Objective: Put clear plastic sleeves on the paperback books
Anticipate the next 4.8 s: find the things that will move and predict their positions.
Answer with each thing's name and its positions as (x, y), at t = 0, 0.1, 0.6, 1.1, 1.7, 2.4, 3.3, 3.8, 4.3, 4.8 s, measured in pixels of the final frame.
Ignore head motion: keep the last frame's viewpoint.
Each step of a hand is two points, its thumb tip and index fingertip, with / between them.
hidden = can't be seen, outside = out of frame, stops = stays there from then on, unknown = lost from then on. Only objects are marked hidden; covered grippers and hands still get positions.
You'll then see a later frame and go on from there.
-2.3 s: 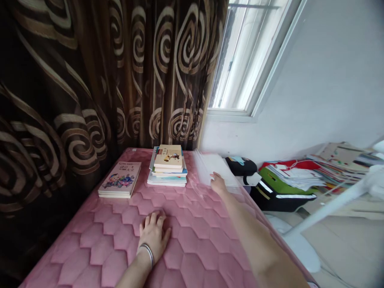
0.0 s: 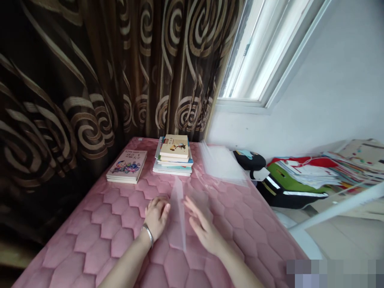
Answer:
clear plastic book sleeve: (189, 216) (186, 216) (185, 217) (180, 215) (183, 221) (190, 227) (187, 226) (187, 226) (187, 224) (185, 222)
left hand: (167, 205)/(170, 205) (166, 203)/(170, 206) (167, 205)/(167, 213) (153, 197)/(151, 205) (154, 203)/(157, 206) (155, 201)/(149, 194) (147, 204)/(146, 195) (146, 204)/(147, 195) (146, 209)/(155, 198) (147, 209)/(155, 199)
right hand: (190, 218)/(186, 199) (184, 229)/(178, 206) (201, 206)/(206, 198) unknown

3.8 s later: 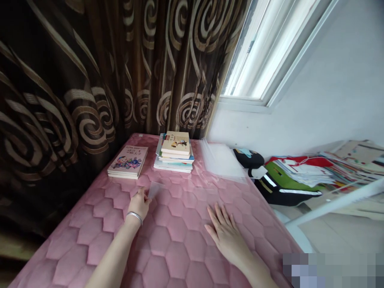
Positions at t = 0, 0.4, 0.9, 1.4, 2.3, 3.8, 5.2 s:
clear plastic book sleeve: (187, 220) (187, 218) (185, 217) (187, 218) (189, 218) (180, 227) (183, 223)
cream illustrated paperback book: (176, 142) (176, 142) (174, 142) hidden hidden (205, 213) (212, 218)
left hand: (147, 199)/(148, 190) (147, 203)/(156, 193) (148, 204)/(156, 194) (149, 202)/(156, 195) (158, 200)/(157, 194) (192, 241)/(185, 206) (197, 266)/(193, 214)
right hand: (206, 225)/(208, 208) (197, 190)/(195, 188) (180, 151)/(180, 147) unknown

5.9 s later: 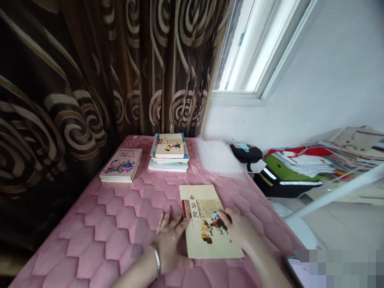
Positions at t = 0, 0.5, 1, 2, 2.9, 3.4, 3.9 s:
clear plastic book sleeve: (177, 220) (176, 221) (173, 221) (159, 207) (179, 195) (174, 197) (174, 197)
cream illustrated paperback book: (208, 218) (208, 219) (206, 219) (200, 242) (184, 245) (174, 247) (177, 247)
left hand: (193, 273)/(188, 217) (196, 274)/(188, 217) (194, 276)/(187, 217) (138, 202)/(138, 192) (162, 178)/(164, 174) (178, 254)/(182, 228) outside/(173, 236)
right hand: (220, 210)/(220, 219) (220, 211)/(220, 217) (216, 208)/(218, 214) (216, 245)/(222, 225) unknown

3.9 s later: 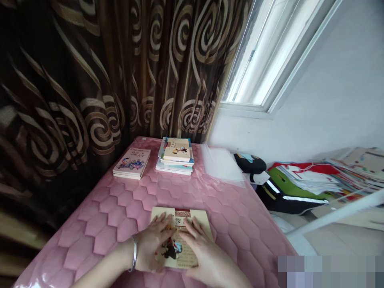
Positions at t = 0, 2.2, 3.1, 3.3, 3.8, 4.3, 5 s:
clear plastic book sleeve: (180, 194) hidden (178, 182) (178, 181) (180, 181) stops
cream illustrated paperback book: (180, 237) (182, 224) (181, 220) stops
right hand: (193, 276)/(178, 234) (169, 211)/(168, 197) (197, 193)/(204, 186) (198, 192)/(204, 186) (199, 192)/(200, 185) (200, 191)/(200, 191) (200, 191)/(201, 194)

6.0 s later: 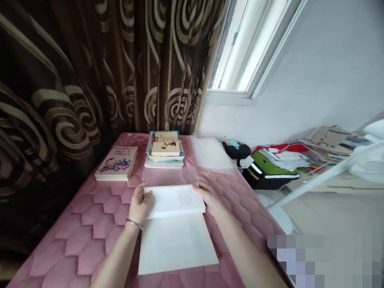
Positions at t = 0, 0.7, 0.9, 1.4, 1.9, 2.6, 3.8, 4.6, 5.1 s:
right hand: (194, 185)/(193, 190) (195, 192)/(193, 196) (195, 192)/(193, 195) (195, 193)/(194, 196) (197, 192)/(196, 197) (196, 192)/(196, 198) stops

